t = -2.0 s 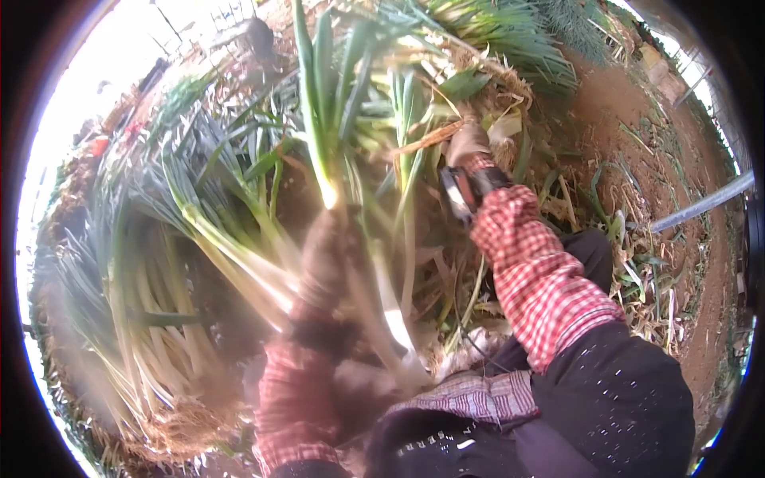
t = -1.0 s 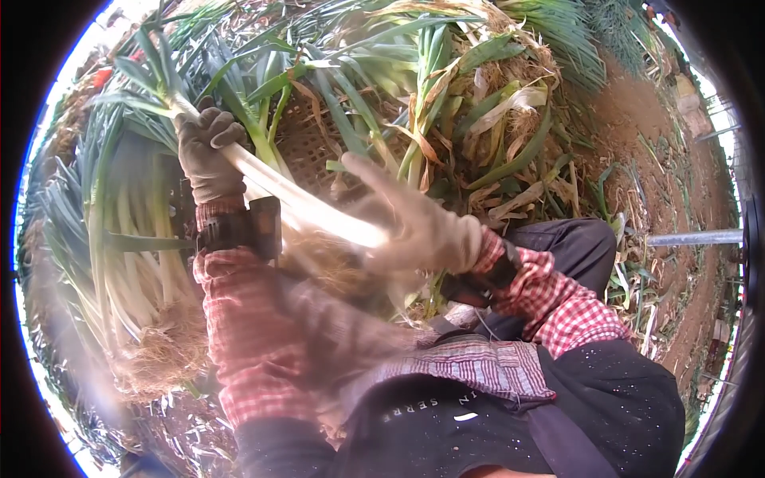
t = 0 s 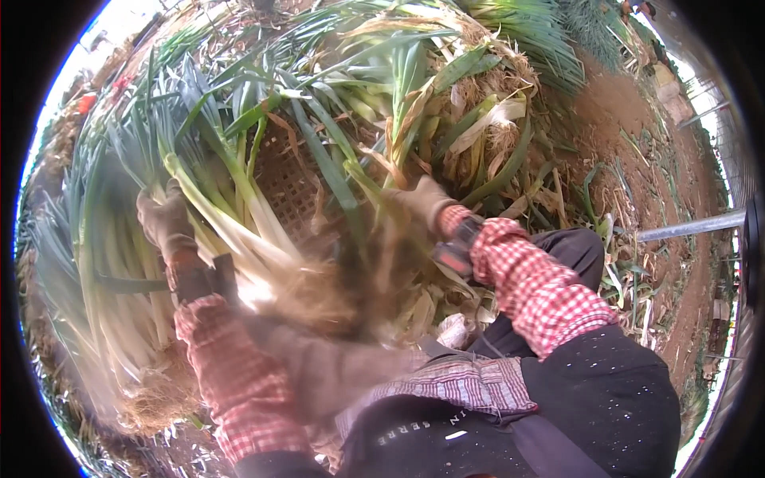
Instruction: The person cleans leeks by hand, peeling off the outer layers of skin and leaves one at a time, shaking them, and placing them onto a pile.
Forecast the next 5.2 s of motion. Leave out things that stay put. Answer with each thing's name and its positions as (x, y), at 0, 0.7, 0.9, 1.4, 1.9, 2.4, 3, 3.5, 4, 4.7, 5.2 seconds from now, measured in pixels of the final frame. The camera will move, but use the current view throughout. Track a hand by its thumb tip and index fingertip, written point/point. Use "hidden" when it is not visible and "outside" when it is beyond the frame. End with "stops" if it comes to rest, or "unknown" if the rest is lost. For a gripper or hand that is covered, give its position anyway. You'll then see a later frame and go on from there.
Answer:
leek with broad green leaves: (396, 161) (258, 182) (192, 229) (212, 222) (91, 195) (244, 228) (290, 199) (342, 254) (486, 196) (515, 152) (581, 19)
left hand: (173, 183)/(153, 191) (212, 123)/(219, 111) (115, 197)/(130, 188) (125, 192)/(143, 168) (56, 136)/(60, 133) (219, 175)/(217, 181) (254, 132)/(259, 133) (189, 179)/(192, 173) (155, 208)/(164, 209) (358, 159)/(352, 160) (175, 205)/(164, 213)
right hand: (399, 194)/(416, 191) (392, 302)/(394, 300) (425, 327)/(418, 301) (409, 343)/(411, 338) (454, 303)/(454, 288) (400, 286)/(400, 274) (302, 257)/(298, 250) (471, 293)/(474, 276) (620, 219)/(627, 211) (656, 194)/(660, 187) (672, 112)/(673, 117)

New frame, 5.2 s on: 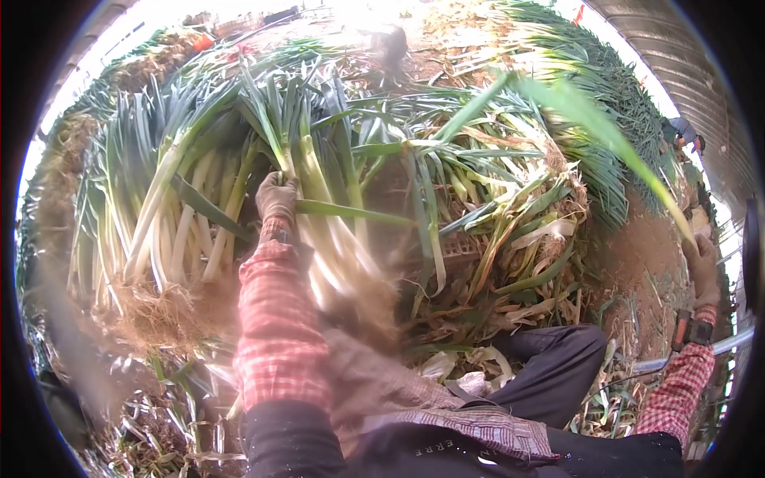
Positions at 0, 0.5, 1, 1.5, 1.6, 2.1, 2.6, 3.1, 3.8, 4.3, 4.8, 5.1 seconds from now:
leek with broad green leaves: (639, 167) (349, 132) hidden hidden hidden hidden hidden hidden hidden hidden hidden hidden
thick leek with roots: hidden hidden hidden (528, 136) (531, 132) (510, 192) (488, 232) (440, 245) (366, 211) (351, 224) (403, 234) (380, 211)
thick leek with pale green stem: hidden hidden hidden hidden hidden (536, 176) hidden hidden (449, 255) (449, 255) (447, 236) (408, 217)
narrow green leek leaf: (347, 212) (118, 264) hidden hidden hidden hidden hidden hidden hidden hidden hidden hidden
left hand: (295, 173)/(278, 173) (119, 230)/(102, 228) (366, 233)/(367, 203) (323, 273)/(322, 261) (346, 265)/(346, 252) (419, 267)/(421, 260) (443, 253)/(443, 255) (442, 233)/(432, 240) (352, 147)/(358, 158) (356, 167)/(362, 178) (418, 216)/(422, 230) (389, 179)/(395, 188)
right hand: (684, 241)/(686, 246) (348, 193)/(352, 182) (516, 164)/(519, 151) (534, 161)/(543, 148) (540, 162)/(546, 148) (515, 257)/(521, 237) (469, 272)/(485, 262) (427, 321)/(442, 296) (479, 347)/(477, 336) (485, 349)/(491, 336) (415, 294)/(413, 286) (454, 369)/(458, 372)

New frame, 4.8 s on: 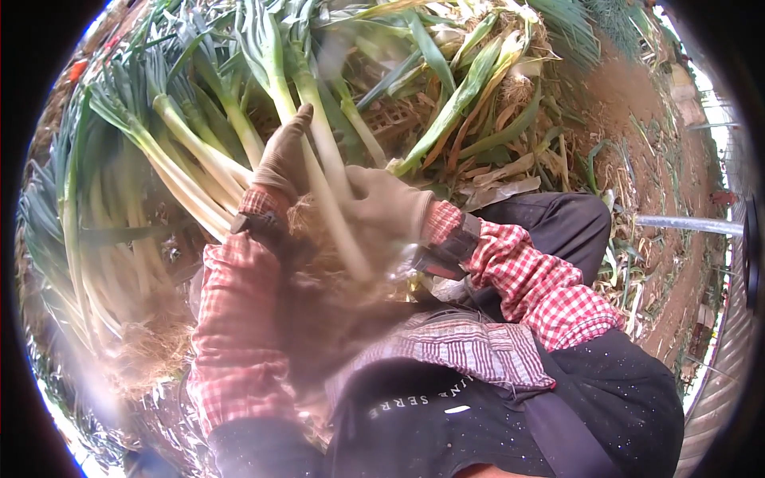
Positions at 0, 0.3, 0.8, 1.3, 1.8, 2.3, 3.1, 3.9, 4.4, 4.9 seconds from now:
thick leek with roots: (296, 137) (255, 128) (246, 119) (380, 147) (437, 170) (433, 172) (451, 209) (180, 103) (139, 157) (141, 119)
thick leek with pale green stem: (320, 131) (273, 125) (265, 103) (458, 139) (528, 155) (560, 138) (546, 234) (271, 69) (151, 145) (151, 103)
left hand: (304, 108)/(320, 122) (247, 87)/(262, 92) (264, 101)/(296, 103) (394, 195)/(399, 180) (450, 233)/(448, 214) (447, 244)/(458, 228) (450, 262)/(449, 242) (250, 138)/(259, 106) (163, 153)/(134, 153) (199, 107)/(153, 97)
right hand: (336, 205)/(335, 193) (410, 291)/(417, 292) (326, 140)/(326, 124) (456, 65)/(437, 60) (484, 140)/(482, 139) (448, 97)/(453, 101) (555, 103)/(553, 66) (598, 167)/(618, 153) (409, 227)/(389, 195) (480, 154)/(487, 147)

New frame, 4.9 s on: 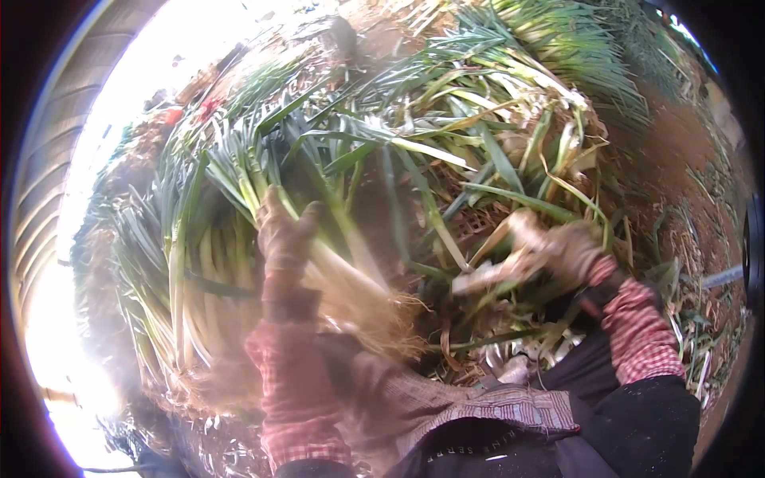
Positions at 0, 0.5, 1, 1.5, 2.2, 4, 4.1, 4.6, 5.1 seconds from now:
white-stemmed leek: hidden hidden (483, 104) (474, 175) (415, 238) (399, 224) (373, 214) (410, 225) (392, 226)
white-stemmed leek: hidden hidden hidden hidden (445, 223) (416, 233) (388, 217) (426, 226) (406, 225)
left hand: (309, 211)/(267, 192) (427, 270)/(424, 255) (406, 299)/(403, 282) (406, 291)/(407, 278) (404, 209)/(423, 209) (417, 216)/(428, 219) (392, 208)/(398, 214) (434, 215)/(425, 219) (418, 228)/(412, 225)
right hand: (544, 254)/(550, 245) (650, 216)/(657, 202) (519, 133)/(533, 111) (520, 172)/(526, 168) (470, 364)/(460, 353) (505, 290)/(490, 307) (525, 316)/(514, 318) (482, 308)/(478, 292) (485, 420)/(494, 415)

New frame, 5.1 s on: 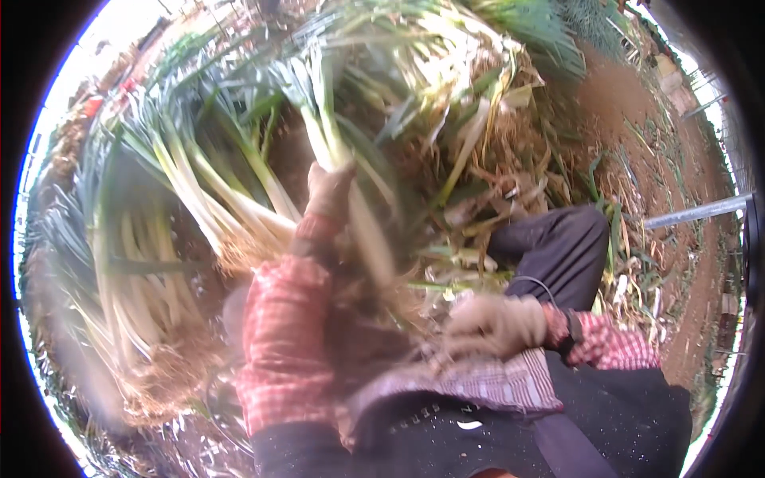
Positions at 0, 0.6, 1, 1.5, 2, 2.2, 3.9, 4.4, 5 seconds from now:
white-stemmed leek: (325, 161) (381, 235) (365, 278) (332, 311) (306, 353) (317, 354) (194, 173) hidden hidden
white-stemmed leek: (341, 159) (393, 239) (381, 285) (345, 315) (324, 357) (331, 358) (217, 172) hidden hidden
bunch of unpeeled leeks: hidden hidden hidden hidden hidden hidden (495, 22) (469, 31) (475, 18)
left hand: (353, 160)/(346, 159) (362, 293)/(356, 263) (364, 345)/(351, 313) (319, 383)/(309, 348) (335, 410)/(324, 370) (323, 406)/(328, 365) (222, 197)/(170, 177) (193, 229)/(146, 212) (223, 200)/(173, 177)
right hand: (453, 355)/(460, 350) (433, 155)/(417, 148) (447, 161)/(449, 167) (440, 177)/(404, 177) (427, 161)/(415, 160) (438, 154)/(431, 160) (454, 85)/(451, 82) (502, 62)/(520, 64) (490, 62)/(506, 51)

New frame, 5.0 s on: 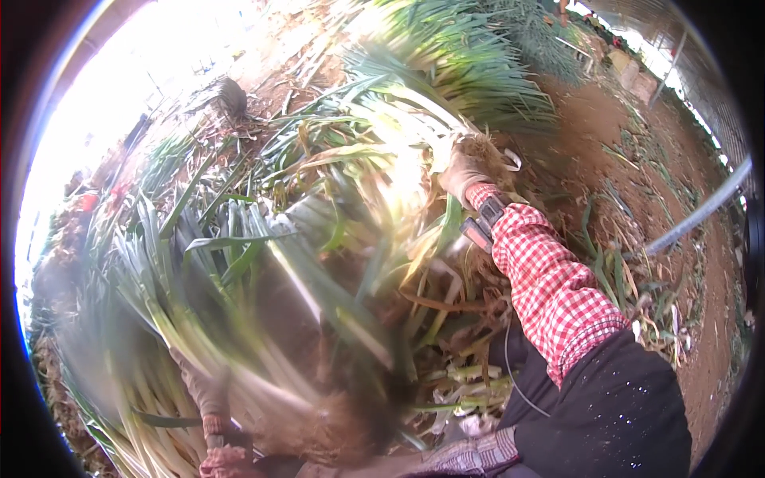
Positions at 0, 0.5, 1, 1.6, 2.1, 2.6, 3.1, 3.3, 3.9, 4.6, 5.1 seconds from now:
large leek with wide leaves: hidden (418, 232) (417, 226) (288, 367) (350, 342) (370, 368) (317, 338) (296, 321) (293, 399) (299, 397) (270, 380)
leek with brown roots: hidden (447, 217) (442, 221) (422, 286) (422, 286) (422, 286) (422, 286) (422, 286) (422, 286) (403, 255) (297, 394)
bunch of unpeeled leeks: (418, 117) (468, 213) (454, 215) (425, 337) stops
broad leek leaf with white sheath: hidden hidden hidden hidden (288, 271) (385, 313) (469, 389) (620, 275) hidden hidden (553, 362)
left hand: (220, 367)/(168, 349) (217, 363)/(169, 336) (342, 354)/(345, 344) (258, 320)/(274, 328) (365, 352)/(348, 341) (344, 356)/(380, 336) (312, 331)/(315, 322) (271, 302)/(290, 302) (270, 377)/(298, 380) (315, 355)/(332, 342) (258, 340)/(271, 330)
right hand: (445, 165)/(459, 144) (455, 342)/(466, 296) (443, 281)/(444, 258) (470, 464)/(454, 463) (331, 310)/(347, 304) (385, 364)/(382, 342) (499, 438)/(471, 412) (640, 342)/(645, 336) (380, 332)/(392, 323) (413, 269)/(424, 262) (439, 456)/(435, 451)

